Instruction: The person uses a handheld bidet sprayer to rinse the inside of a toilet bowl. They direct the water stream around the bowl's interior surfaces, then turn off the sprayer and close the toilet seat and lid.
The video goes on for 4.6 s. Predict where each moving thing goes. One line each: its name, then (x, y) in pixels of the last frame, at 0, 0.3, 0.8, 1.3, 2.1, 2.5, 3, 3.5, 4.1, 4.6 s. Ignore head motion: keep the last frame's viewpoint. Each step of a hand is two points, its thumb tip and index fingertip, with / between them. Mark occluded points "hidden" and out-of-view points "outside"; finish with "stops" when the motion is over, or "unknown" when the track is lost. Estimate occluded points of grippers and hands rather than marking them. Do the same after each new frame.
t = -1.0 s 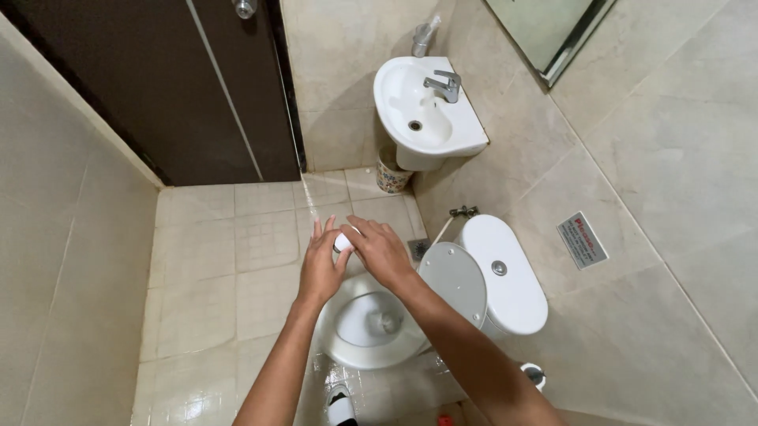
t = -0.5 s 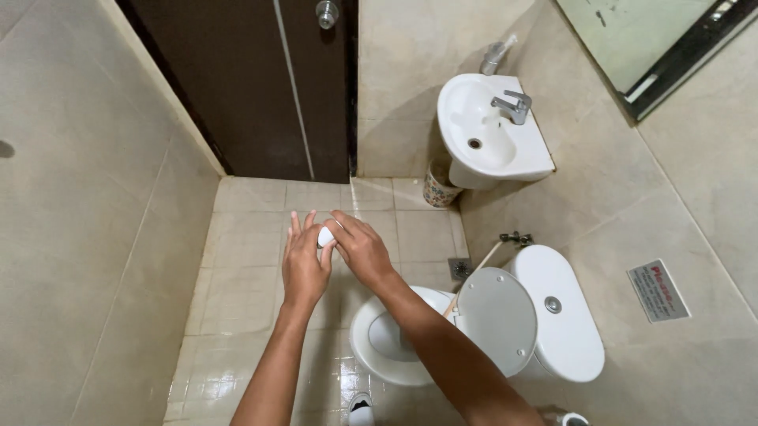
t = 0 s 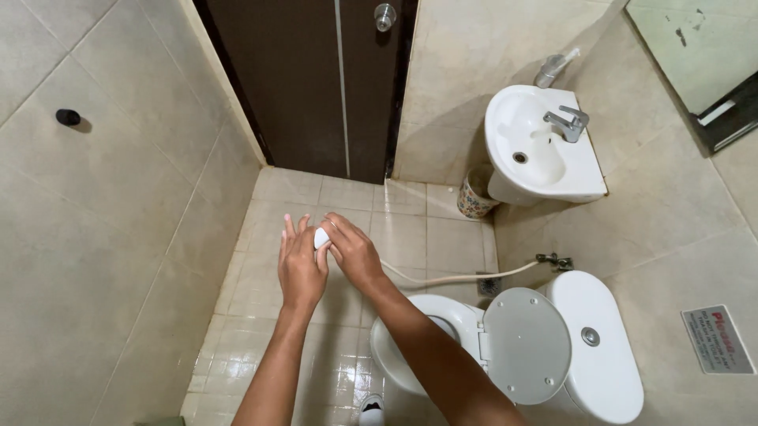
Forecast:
white handheld bidet sprayer with hose: (322, 238) (338, 246) (402, 251) (489, 263) (557, 253) (553, 260) (544, 265) (538, 272) (539, 272) (563, 264)
left hand: (323, 245)/(316, 228) (339, 252)/(332, 236) (406, 259)/(403, 243) (484, 270)/(489, 249) (559, 253)/(571, 234) (556, 263)/(562, 243) (546, 267)/(551, 250) (543, 276)/(544, 258) stops
right hand: (328, 241)/(324, 224) (343, 252)/(340, 230) (410, 261)/(410, 241) (504, 273)/(507, 255) (578, 247)/(571, 234) (569, 253)/(565, 242) (563, 256)/(556, 249) (552, 262)/(550, 261) (553, 264)/(551, 263) (565, 272)/(566, 256)

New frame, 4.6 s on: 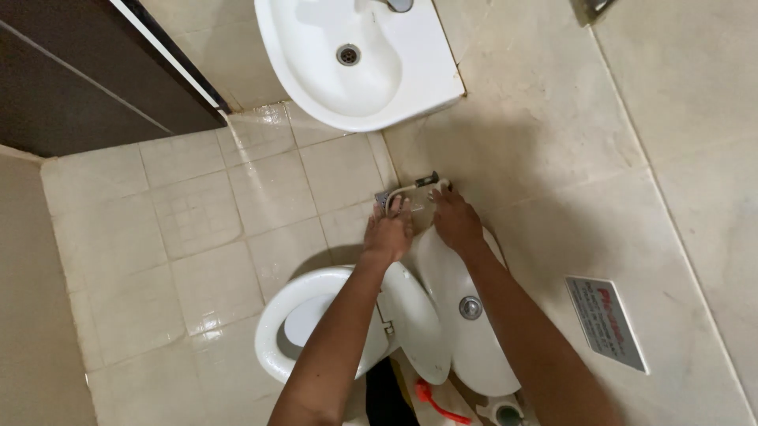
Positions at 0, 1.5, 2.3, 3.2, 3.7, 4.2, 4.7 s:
white oval toilet lid: (417, 322) (420, 308) (386, 328) (322, 320) (330, 298) stops
left hand: (408, 231)/(406, 199) (433, 330)/(452, 301) (383, 349)/(399, 317) (261, 376)/(254, 340) (261, 356)/(253, 327) (263, 362)/(257, 332) (253, 384)/(245, 351)
right hand: (437, 214)/(435, 190) (462, 328)/(458, 301) (410, 345)/(406, 320) (268, 364)/(261, 345) (266, 347)/(265, 321) (270, 347)/(271, 321) (286, 380)/(285, 347)

